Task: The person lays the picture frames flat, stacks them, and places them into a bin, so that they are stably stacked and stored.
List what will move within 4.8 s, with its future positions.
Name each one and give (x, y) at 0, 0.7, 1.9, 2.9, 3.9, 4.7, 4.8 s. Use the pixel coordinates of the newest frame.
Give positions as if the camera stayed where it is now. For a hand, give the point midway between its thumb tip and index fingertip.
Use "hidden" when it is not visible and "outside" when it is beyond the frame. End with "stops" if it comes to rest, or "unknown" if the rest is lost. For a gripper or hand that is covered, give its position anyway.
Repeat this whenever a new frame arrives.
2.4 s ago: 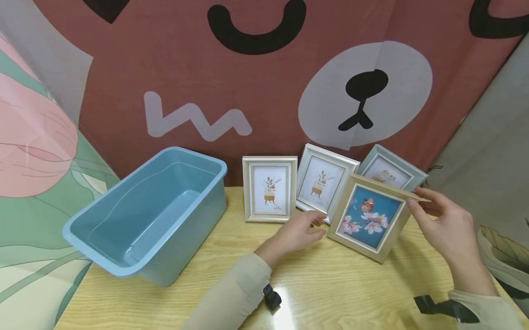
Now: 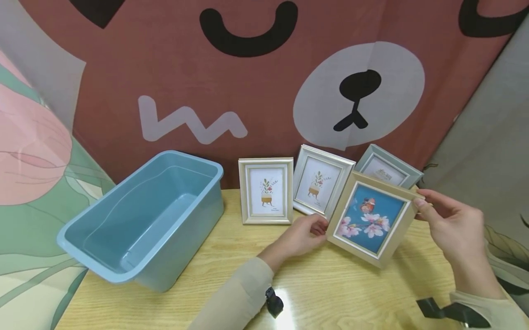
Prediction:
gold picture frame with blue blossom picture: (369, 218) (367, 218) (356, 223) (352, 225) (348, 223) (337, 223) (334, 223)
left hand: (331, 234) (326, 233) (317, 229) (317, 233) (309, 247) (295, 241) (292, 240)
right hand: (421, 195) (419, 194) (406, 192) (399, 194) (396, 193) (385, 198) (384, 199)

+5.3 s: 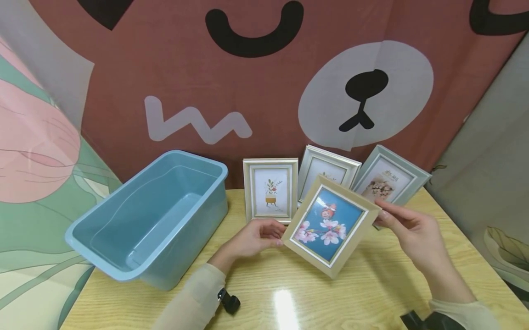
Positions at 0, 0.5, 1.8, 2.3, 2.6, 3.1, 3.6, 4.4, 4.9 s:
gold picture frame with blue blossom picture: (329, 225) (322, 224) (306, 233) (301, 236) (297, 238) (295, 241) (293, 243) (291, 247) (290, 251)
left hand: (287, 239) (279, 233) (258, 228) (255, 224) (253, 223) (252, 221) (254, 224) (254, 228) (254, 231)
right hand: (380, 209) (374, 212) (364, 240) (356, 249) (352, 254) (346, 261) (341, 263) (336, 268) (334, 272)

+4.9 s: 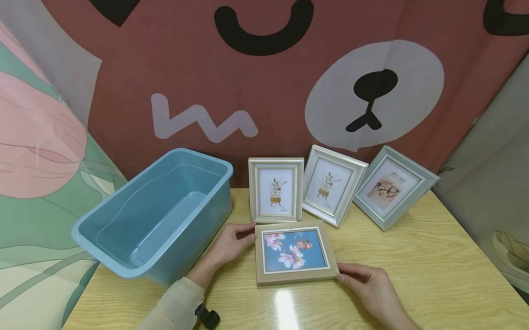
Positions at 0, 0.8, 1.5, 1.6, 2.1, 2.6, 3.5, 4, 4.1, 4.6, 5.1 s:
left hand: (258, 231) (258, 233) (257, 230) (255, 229) (252, 219) (249, 213) (250, 206) stops
right hand: (338, 273) (336, 274) (337, 267) (338, 263) (338, 234) (337, 217) (326, 189) (327, 182) (327, 182) (322, 176) (318, 172)

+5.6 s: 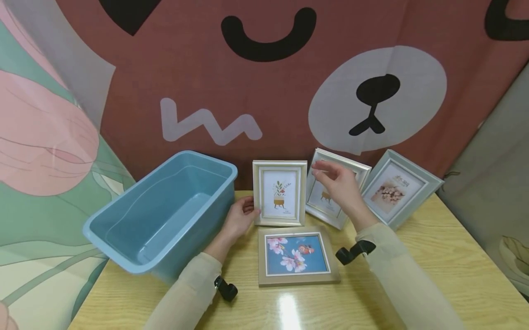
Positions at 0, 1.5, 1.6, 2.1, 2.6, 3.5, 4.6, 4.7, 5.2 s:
left hand: (259, 204) (259, 206) (259, 206) (260, 203) (263, 203) (264, 208) (264, 218) stops
right hand: (316, 167) (306, 162) (306, 161) (309, 158) (314, 155) (317, 154) (319, 152) stops

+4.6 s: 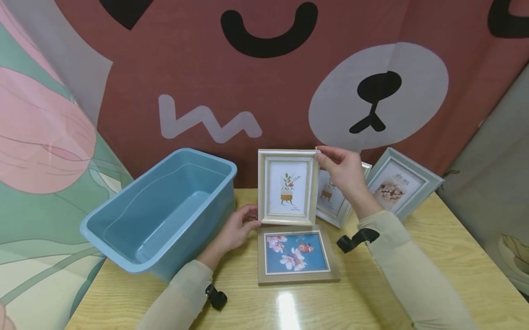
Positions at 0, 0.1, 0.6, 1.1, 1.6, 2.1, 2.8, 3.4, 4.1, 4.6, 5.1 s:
cream picture frame with potted plant print: (288, 188) (288, 188) (288, 189) (287, 192) (288, 195) (289, 199) (292, 203) (293, 209) (294, 214) stops
left hand: (263, 217) (263, 216) (260, 216) (256, 216) (253, 217) (250, 217) (249, 217) (248, 215) (248, 214) (246, 210) (247, 209)
right hand: (319, 151) (320, 150) (323, 153) (325, 158) (326, 164) (331, 172) (338, 182) (341, 193) (344, 203) (345, 212) (345, 215)

